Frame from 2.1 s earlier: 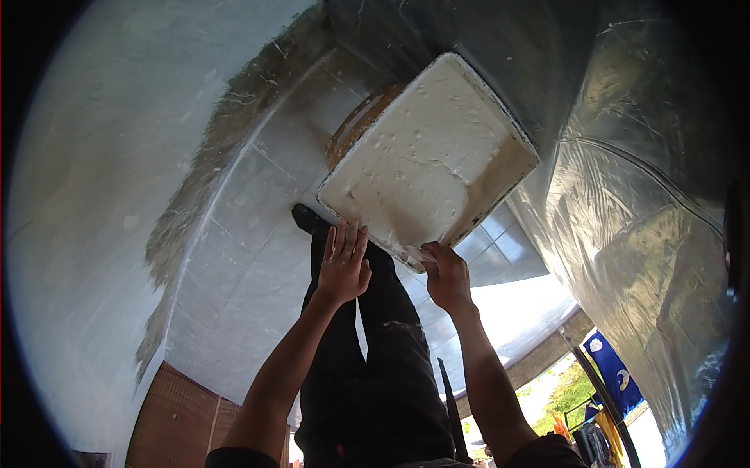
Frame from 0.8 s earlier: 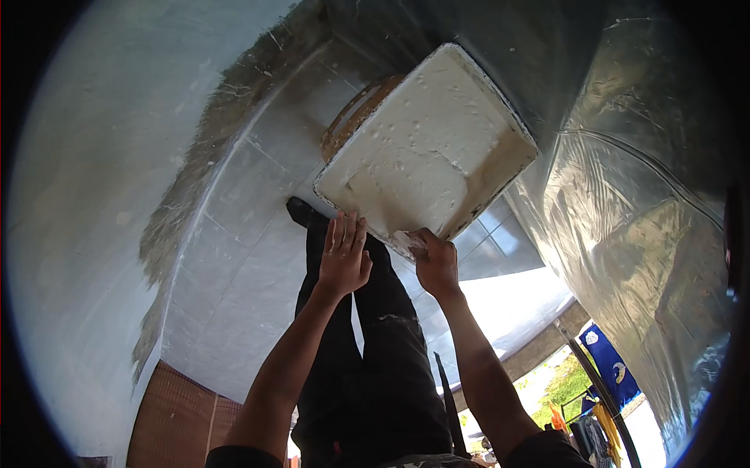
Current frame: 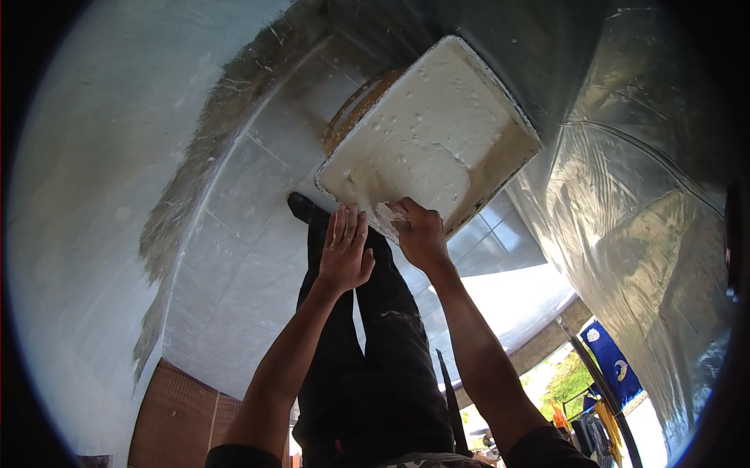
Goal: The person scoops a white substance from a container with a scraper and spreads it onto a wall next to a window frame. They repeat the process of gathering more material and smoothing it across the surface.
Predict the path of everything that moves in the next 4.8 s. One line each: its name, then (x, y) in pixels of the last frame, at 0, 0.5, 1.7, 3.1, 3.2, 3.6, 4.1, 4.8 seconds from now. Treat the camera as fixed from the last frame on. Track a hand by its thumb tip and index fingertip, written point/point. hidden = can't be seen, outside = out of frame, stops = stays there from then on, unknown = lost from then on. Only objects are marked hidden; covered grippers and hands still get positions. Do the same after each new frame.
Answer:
small red plastic scraper: (389, 219) (396, 227) (547, 359) hidden hidden hidden hidden hidden
right hand: (402, 221)/(395, 206) (407, 228)/(402, 210) (539, 401)/(602, 263) unknown

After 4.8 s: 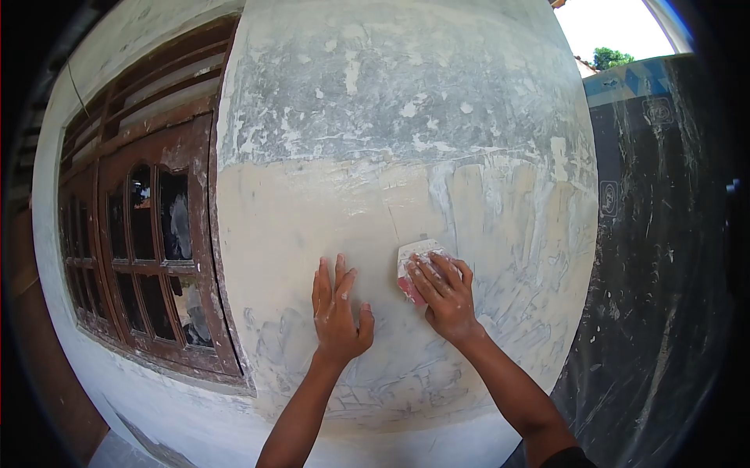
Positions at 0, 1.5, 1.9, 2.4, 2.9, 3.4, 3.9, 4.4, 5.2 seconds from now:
small red plastic scraper: (418, 269) (410, 265) (390, 248) (397, 241) (429, 311) (382, 200) (449, 347) (415, 206) (409, 203)
right hand: (432, 286)/(411, 263) (428, 289)/(405, 263) (406, 266)/(381, 252) (418, 263)/(392, 253) (445, 325)/(424, 316) (410, 217)/(378, 198) (456, 358)/(439, 348) (437, 228)/(414, 197) (428, 229)/(405, 198)

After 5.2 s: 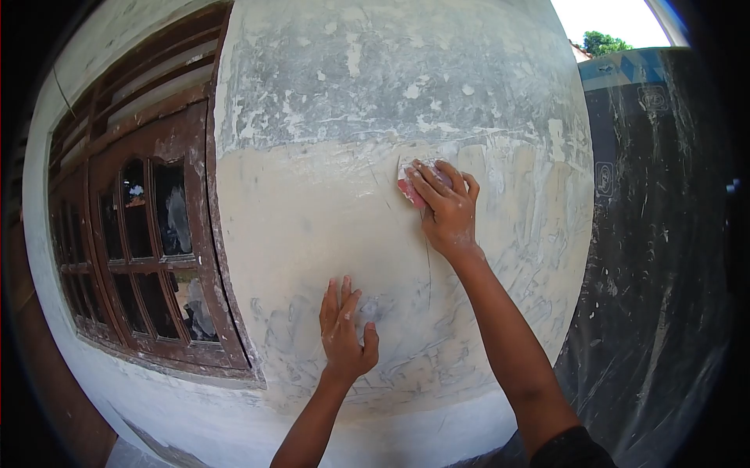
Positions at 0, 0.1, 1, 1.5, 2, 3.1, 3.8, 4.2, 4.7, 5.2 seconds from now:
small red plastic scraper: (416, 184) (418, 224) (411, 260) (436, 202) (411, 364) (421, 293) (358, 305) (386, 204) (392, 198) (366, 317)
right hand: (435, 209)/(413, 179) (433, 247)/(413, 221) (423, 284)/(403, 262) (448, 235)/(427, 208) (423, 377)/(405, 363) (437, 317)/(422, 292) (372, 321)/(356, 298) (394, 231)/(382, 202) (402, 231)/(388, 202) (382, 331)/(364, 313)

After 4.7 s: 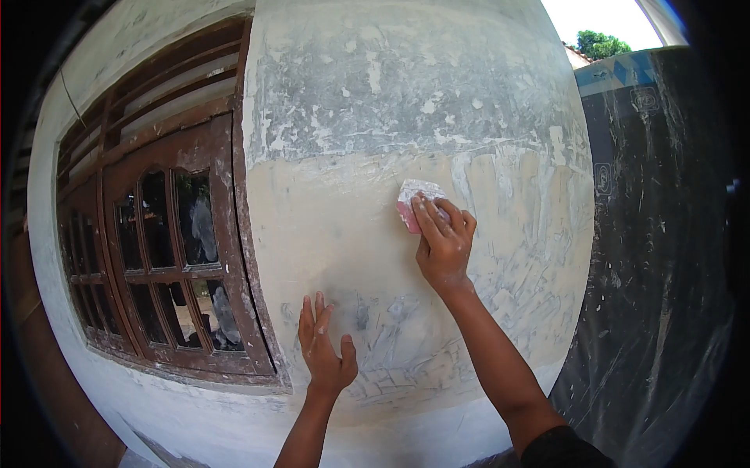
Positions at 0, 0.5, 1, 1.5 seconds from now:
small red plastic scraper: (418, 205) (395, 315) (384, 251) (393, 191)
left hand: (348, 334)/(331, 306) (349, 333)/(334, 305) (359, 332)/(347, 303) (341, 327)/(326, 298)
right hand: (427, 234)/(415, 208) (410, 328)/(394, 311) (392, 271)/(380, 248) (406, 210)/(393, 186)

